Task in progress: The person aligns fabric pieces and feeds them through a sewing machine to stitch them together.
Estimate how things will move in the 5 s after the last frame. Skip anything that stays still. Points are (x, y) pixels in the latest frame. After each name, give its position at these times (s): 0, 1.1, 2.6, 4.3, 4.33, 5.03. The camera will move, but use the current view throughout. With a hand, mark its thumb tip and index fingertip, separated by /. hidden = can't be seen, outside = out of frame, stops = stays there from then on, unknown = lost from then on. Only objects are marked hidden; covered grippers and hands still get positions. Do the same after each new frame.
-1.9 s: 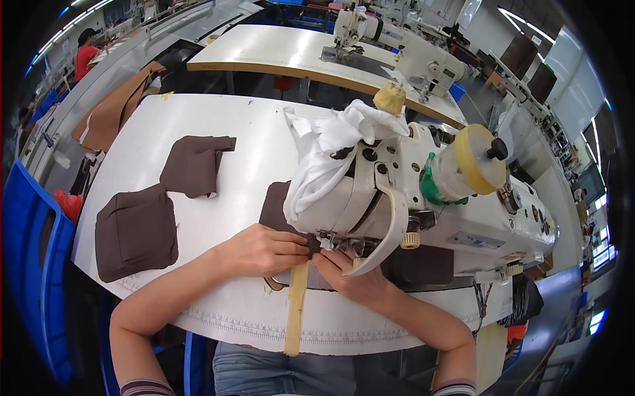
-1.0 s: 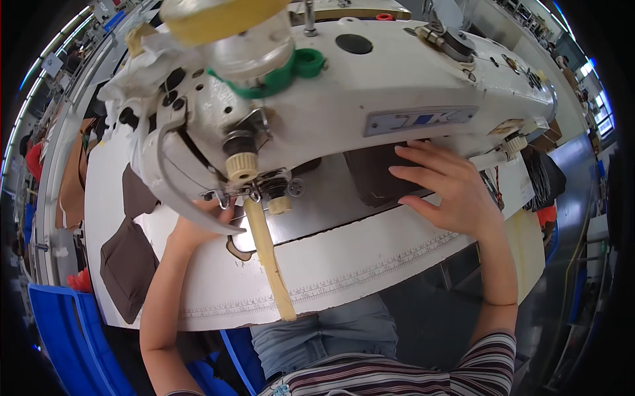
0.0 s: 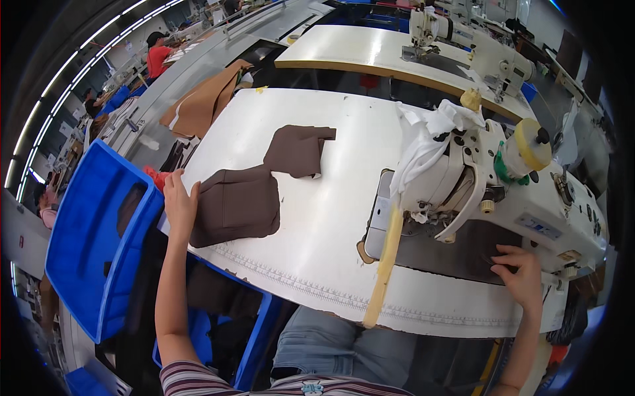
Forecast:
brown fabric piece with square tab: (297, 150) (378, 259) (361, 258) stops
rounded brown fabric piece: (491, 249) (430, 296) (428, 274) (422, 270) stops
left hand: (199, 178)/(190, 173) (378, 248)/(399, 242) (383, 235)/(386, 229) (384, 237)/(396, 227) stops
right hand: (496, 270)/(497, 255) (427, 261)/(430, 257) (414, 254)/(412, 245) (410, 245)/(407, 232) (410, 245)/(407, 232) (410, 249)/(411, 245)

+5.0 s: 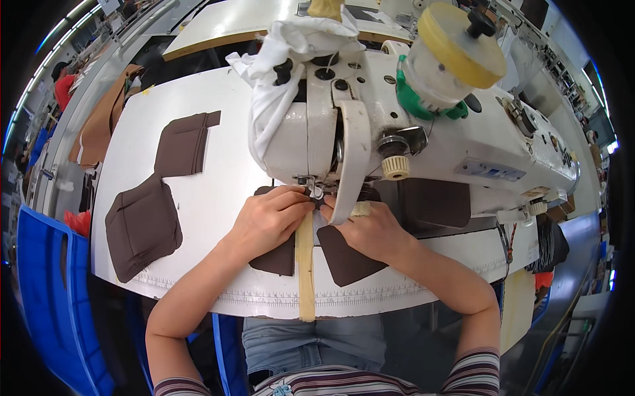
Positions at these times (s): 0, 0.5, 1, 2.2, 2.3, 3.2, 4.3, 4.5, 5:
brown fabric piece with square tab: (274, 246) (274, 246) (272, 241) (271, 230) (274, 226) (278, 207) (271, 198) (273, 197) (277, 205)
rounded brown fabric piece: (351, 249) (351, 249) (351, 241) (349, 227) (346, 224) (339, 214) stops
left hand: (300, 213)/(307, 204) (297, 220)/(310, 206) (294, 217)/(309, 203) (278, 189)/(288, 180) (276, 182)/(286, 174) (271, 228)/(285, 212) (266, 219)/(286, 200) (262, 216)/(279, 198) (265, 220)/(281, 204)
right hand: (335, 220)/(335, 215) (336, 220)/(327, 212) (341, 216)/(325, 202) (355, 265)/(338, 238) (354, 257)/(336, 237) (339, 223)/(330, 205) (338, 221)/(332, 209) stops

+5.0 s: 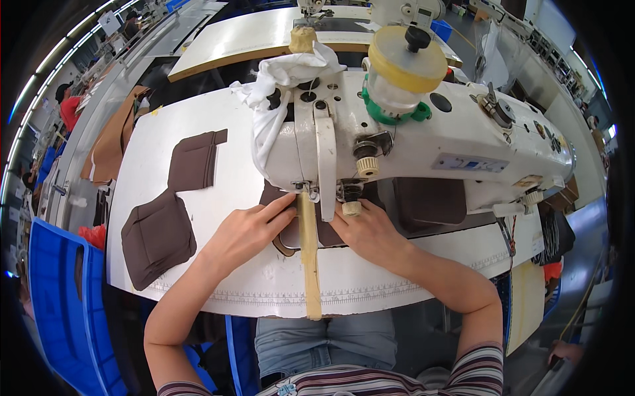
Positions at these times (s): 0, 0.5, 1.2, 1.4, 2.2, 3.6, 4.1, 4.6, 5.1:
brown fabric piece with square tab: (283, 213) (282, 212) (273, 208) (279, 211) (283, 209) (287, 215) (287, 210) (288, 203) (281, 186)
rounded brown fabric piece: (343, 220) (343, 219) (341, 223) (340, 225) (346, 218) (349, 216) (347, 214) (354, 208) (354, 215)
left hand: (272, 227)/(286, 212) (286, 236)/(305, 211) (292, 230)/(301, 212) (289, 236)/(303, 218) (304, 230)/(314, 212) (304, 250)/(314, 238) (311, 247)/(319, 223) (301, 247)/(311, 237) (299, 231)/(309, 222)
right hand: (340, 225)/(336, 216) (339, 224)/(335, 216) (340, 222)/(328, 207) (340, 221)/(329, 207) (341, 223)/(332, 209) (338, 250)/(334, 243) (337, 251)/(332, 244) (336, 243)/(333, 241) (338, 225)/(334, 222)

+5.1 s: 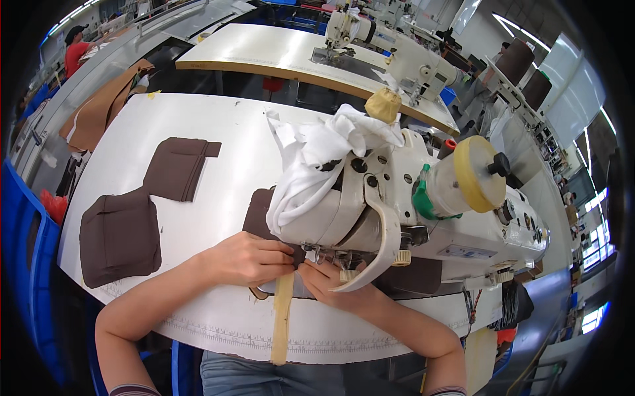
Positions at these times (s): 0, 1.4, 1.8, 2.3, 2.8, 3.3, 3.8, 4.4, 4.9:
brown fabric piece with square tab: (266, 222) hidden (143, 182) (113, 211) stops
rounded brown fabric piece: (332, 267) (344, 241) (181, 212) (129, 254) stops
brown fabric piece with square tab: (177, 169) (177, 169) (177, 169) (177, 169) (184, 164) (179, 165) (231, 292) (239, 286) (262, 283)
rounded brown fabric piece: (412, 276) (412, 276) (412, 276) (409, 271) (337, 330) (328, 337) (332, 326) (330, 325) (329, 314)
left hand: (274, 272)/(286, 266) (260, 177)/(259, 165) (120, 169)/(113, 150) (174, 194)/(180, 170) (181, 191)/(186, 176) (174, 177)/(178, 177) (237, 293)/(242, 286) (251, 261)/(259, 251) (274, 260)/(279, 251)
right hand: (312, 273)/(309, 269) (401, 293)/(402, 273) (410, 284)/(412, 267) (410, 283)/(413, 266) (334, 348)/(340, 341) (328, 293)/(326, 289) (325, 290)/(323, 275) (323, 286)/(316, 272) (313, 270)/(306, 257)

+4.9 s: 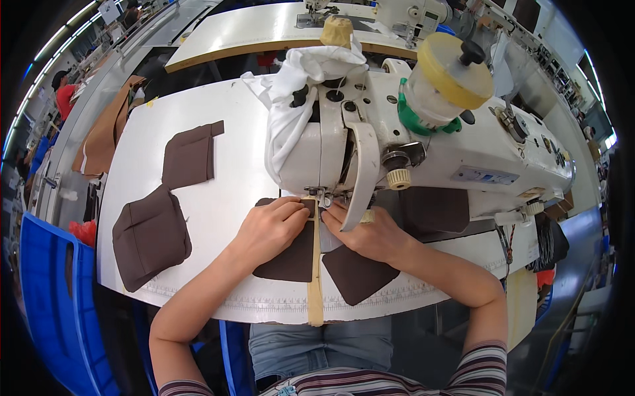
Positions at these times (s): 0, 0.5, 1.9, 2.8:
left hand: (299, 221)/(302, 211) (300, 222)/(304, 213) (302, 218)/(308, 209) (304, 227)/(315, 214)

